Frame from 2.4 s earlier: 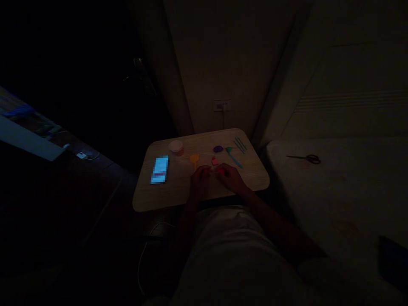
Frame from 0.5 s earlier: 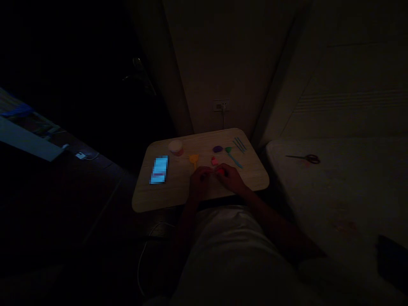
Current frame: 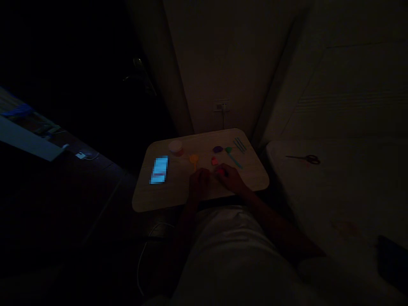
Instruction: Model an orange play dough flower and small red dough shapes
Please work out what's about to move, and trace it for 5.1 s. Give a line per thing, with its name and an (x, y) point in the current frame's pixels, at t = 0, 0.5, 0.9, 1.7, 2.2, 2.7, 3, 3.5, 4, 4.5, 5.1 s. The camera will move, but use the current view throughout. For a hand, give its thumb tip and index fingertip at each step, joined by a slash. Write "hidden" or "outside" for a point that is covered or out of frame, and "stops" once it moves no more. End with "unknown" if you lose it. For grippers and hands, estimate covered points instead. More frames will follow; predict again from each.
left hand: (207, 170)/(210, 176) (208, 171)/(206, 170) (209, 171)/(209, 172) (207, 170)/(205, 168) (209, 170)/(209, 169) (209, 171)/(210, 173) (209, 171)/(211, 171) (207, 171)/(209, 175) (207, 171)/(207, 170) (209, 171)/(210, 173) (208, 171)/(206, 170)

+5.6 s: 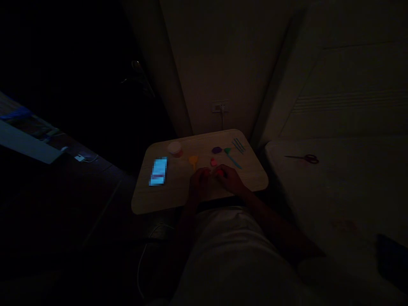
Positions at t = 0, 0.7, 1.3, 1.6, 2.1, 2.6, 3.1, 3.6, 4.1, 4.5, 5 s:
left hand: (207, 171)/(209, 172) (205, 170)/(208, 168) (208, 172)/(210, 170) (209, 174)/(207, 173) (210, 180)/(216, 172) (217, 186)/(218, 172) (216, 187)/(219, 177) (213, 184)/(212, 175) (219, 186)/(212, 170) (217, 186)/(215, 171) (218, 187)/(217, 172)
right hand: (216, 174)/(216, 174) (216, 174)/(215, 174) (222, 172)/(218, 171) (218, 168)/(217, 167) (220, 167)/(218, 170) stops

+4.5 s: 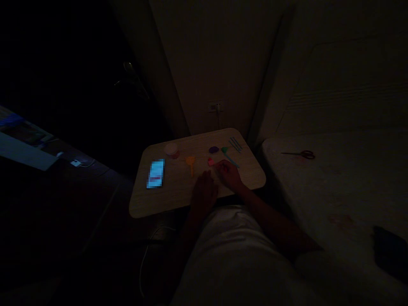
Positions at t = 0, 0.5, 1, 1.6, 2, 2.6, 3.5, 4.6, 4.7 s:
left hand: (215, 186)/(212, 171) (216, 187)/(215, 172) (214, 186)/(213, 175) (215, 187)/(218, 177) (213, 185)/(210, 172) (214, 187)/(219, 176) (213, 185)/(216, 176) (216, 188)/(220, 175) (216, 188)/(219, 174)

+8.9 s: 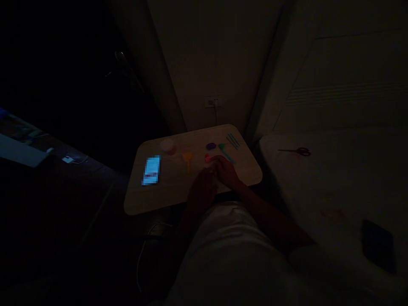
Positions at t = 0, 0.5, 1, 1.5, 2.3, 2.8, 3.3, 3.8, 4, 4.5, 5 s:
left hand: (216, 186)/(215, 171) (215, 186)/(215, 171) (215, 186)/(215, 170) (214, 186)/(215, 170) (216, 173)/(213, 166) (212, 174)/(211, 171) (210, 174)/(209, 175) (207, 173)/(207, 179) (197, 170)/(199, 176) (201, 169)/(206, 167) (199, 167)/(203, 163)
right hand: (216, 162)/(211, 161) (212, 165)/(210, 164) (214, 163)/(211, 161) (212, 164)/(213, 171) (213, 163)/(214, 175) (210, 168)/(213, 178) (208, 170)/(212, 178) (210, 167)/(215, 174) (222, 156)/(223, 165) (215, 160)/(210, 162) (216, 160)/(212, 157)

